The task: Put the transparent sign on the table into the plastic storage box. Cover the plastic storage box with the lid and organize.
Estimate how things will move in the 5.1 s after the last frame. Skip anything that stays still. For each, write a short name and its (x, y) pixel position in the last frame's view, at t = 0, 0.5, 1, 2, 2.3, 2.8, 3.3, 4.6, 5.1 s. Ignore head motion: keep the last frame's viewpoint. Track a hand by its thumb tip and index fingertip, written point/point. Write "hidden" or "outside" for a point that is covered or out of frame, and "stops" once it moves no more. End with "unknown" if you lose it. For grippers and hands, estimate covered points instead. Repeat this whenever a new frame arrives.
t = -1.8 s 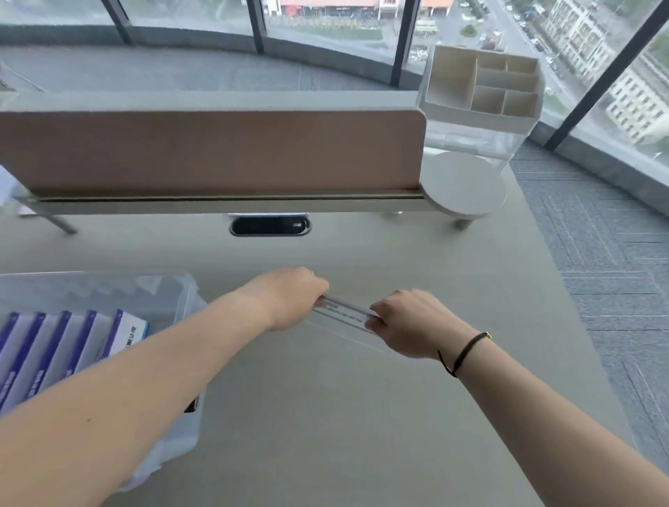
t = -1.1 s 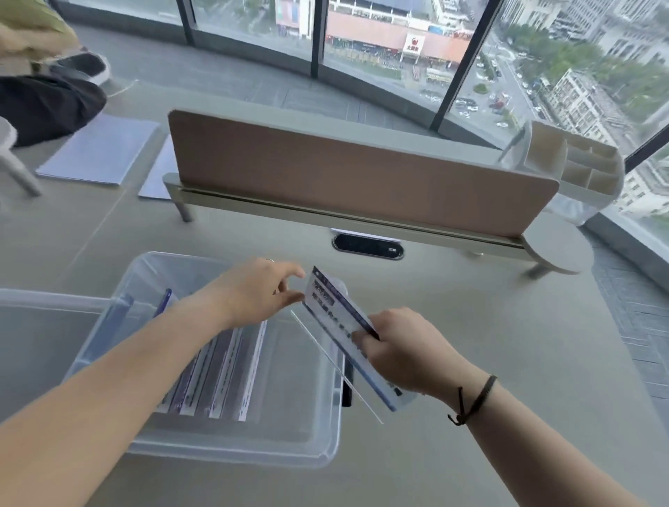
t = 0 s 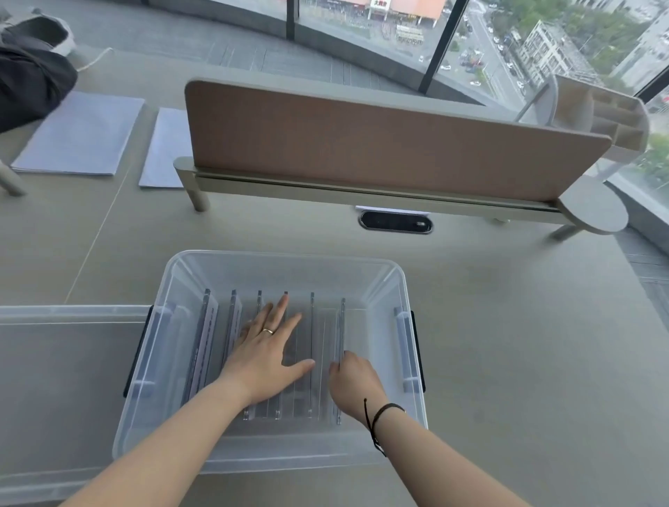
clear plastic box lid: (61, 395) (61, 395) (61, 395) (61, 395) (61, 395) (61, 395) (27, 416) outside (171, 349)
left hand: (314, 358)/(299, 307) (313, 358)/(299, 307) (314, 359)/(299, 307) (318, 364)/(295, 320) (310, 370)/(281, 336) (153, 402)/(162, 394) outside outside (8, 278)/(15, 278)
right hand: (338, 367)/(338, 379) (336, 363)/(336, 373) (337, 363)/(336, 371) (335, 356)/(352, 335) (329, 355)/(321, 323) (233, 371)/(234, 356) (53, 329)/(65, 312) (33, 253)/(62, 254) (217, 240)/(235, 244)

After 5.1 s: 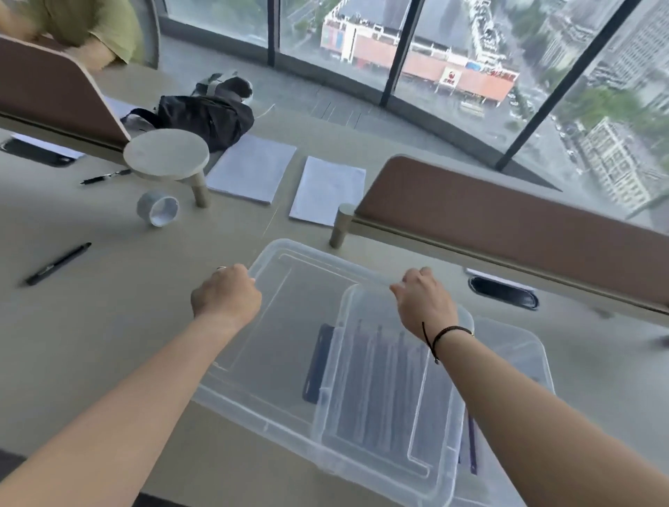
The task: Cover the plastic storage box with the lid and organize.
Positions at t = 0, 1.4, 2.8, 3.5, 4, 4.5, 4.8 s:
clear plastic box lid: (334, 366) (444, 396) (454, 382) (456, 383) (459, 377) stops
clear plastic storage box with black latches: (429, 397) (432, 405) (448, 391) (453, 392) (459, 383) stops
left hand: (245, 279)/(242, 279) (350, 329)/(337, 345) (361, 321)/(334, 338) (366, 327)/(340, 339) (418, 348)/(391, 310) (453, 365)/(436, 319) (458, 360)/(438, 312)
right hand: (398, 283)/(406, 288) (547, 383)/(554, 372) (564, 393)/(565, 412) (566, 395)/(564, 409) (523, 370)/(550, 353) (467, 372)/(479, 337) (468, 364)/(479, 329)

